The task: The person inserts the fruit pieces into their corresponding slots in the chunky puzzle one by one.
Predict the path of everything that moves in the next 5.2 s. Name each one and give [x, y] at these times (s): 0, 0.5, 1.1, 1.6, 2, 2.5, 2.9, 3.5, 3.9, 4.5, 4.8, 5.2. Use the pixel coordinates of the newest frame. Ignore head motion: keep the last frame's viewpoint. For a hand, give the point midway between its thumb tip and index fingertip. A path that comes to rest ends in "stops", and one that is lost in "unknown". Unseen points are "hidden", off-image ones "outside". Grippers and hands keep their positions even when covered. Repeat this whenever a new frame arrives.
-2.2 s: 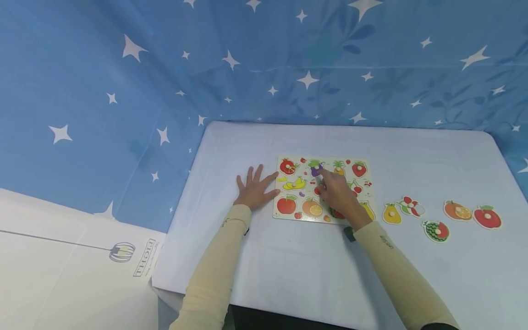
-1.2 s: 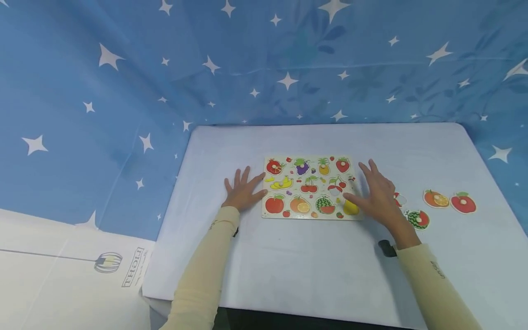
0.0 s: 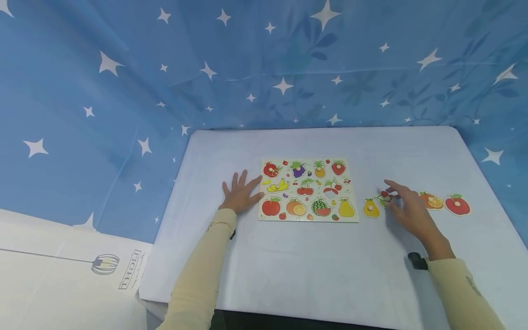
red berry cluster puzzle piece with green leaves: [385, 198] [384, 200] [385, 198] [379, 197] [367, 194] [349, 189] [335, 189] stops
right hand: [391, 193] [389, 193] [393, 192] [386, 189] [372, 186] [354, 182] [342, 179] [334, 179] [333, 180] [342, 179] [365, 179] [399, 181]

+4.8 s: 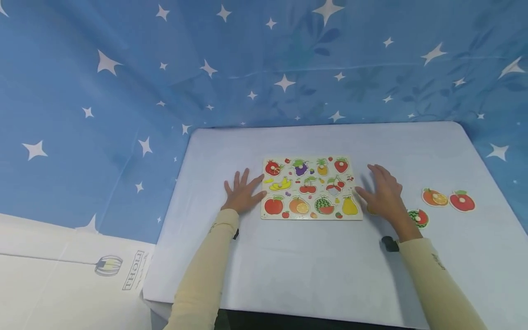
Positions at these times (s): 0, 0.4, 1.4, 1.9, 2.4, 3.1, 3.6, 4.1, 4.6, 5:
red apple puzzle piece: [462, 202] [462, 202] [462, 202] [459, 198] [460, 199] [436, 195] [406, 192] [375, 189] [341, 188] [318, 191]
right hand: [367, 177] [401, 179] [463, 190] [469, 195] [478, 195] [455, 186] [419, 181] [385, 177] [349, 177] [325, 179]

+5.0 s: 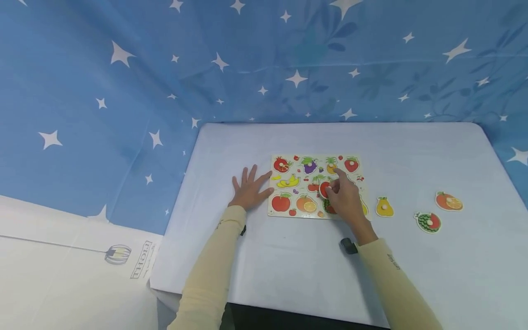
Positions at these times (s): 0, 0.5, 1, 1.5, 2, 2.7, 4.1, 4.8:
red apple puzzle piece: [327, 190] [292, 198] [278, 204] stops
right hand: [335, 179] [297, 188] [281, 193] [280, 192] [283, 191] [326, 187] [458, 191] [462, 190]

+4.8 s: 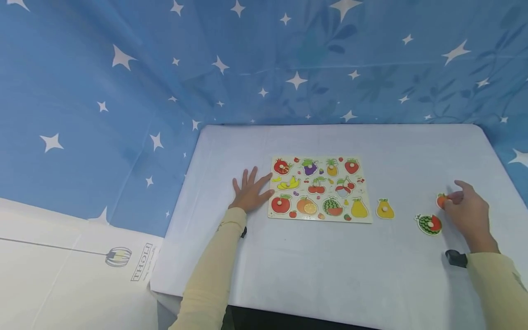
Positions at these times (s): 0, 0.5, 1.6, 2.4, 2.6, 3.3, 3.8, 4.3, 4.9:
orange fruit puzzle piece: [447, 202] [447, 200] [412, 197] [375, 194] [363, 194] [321, 199] [306, 204] stops
right hand: [462, 193] [462, 194] [425, 186] [384, 182] [370, 181] [326, 188] [309, 193] [307, 193] [315, 189]

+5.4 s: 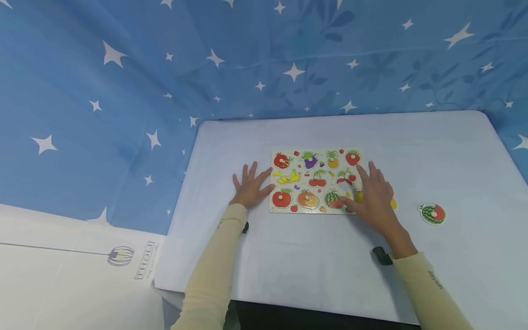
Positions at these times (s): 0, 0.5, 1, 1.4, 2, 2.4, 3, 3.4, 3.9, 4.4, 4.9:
watermelon puzzle piece: [432, 214] [432, 214] [432, 214] [431, 213] [433, 213] [430, 211] [397, 203] [374, 200] [348, 198] [333, 198] [332, 199]
right hand: [354, 182] [398, 191] [431, 201] [438, 205] [443, 203] [440, 199] [406, 192] [380, 187] [352, 187] [337, 186] [334, 187]

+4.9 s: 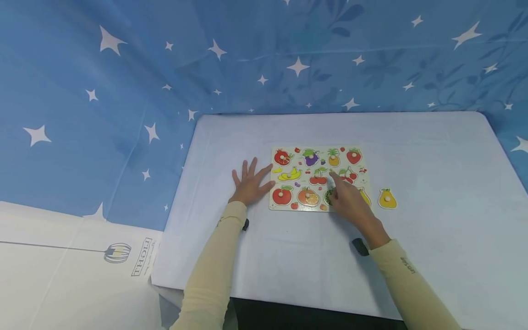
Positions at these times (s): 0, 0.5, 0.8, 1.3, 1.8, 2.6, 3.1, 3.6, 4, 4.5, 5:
yellow pear puzzle piece: [388, 200] [388, 200] [388, 200] [388, 200] [387, 199] [387, 199] [386, 199] [387, 199] [386, 198] [379, 195] [361, 198]
right hand: [335, 185] [334, 186] [334, 188] [335, 188] [369, 183] [395, 193] [393, 194] [392, 193] [393, 192] [386, 187] [369, 190]

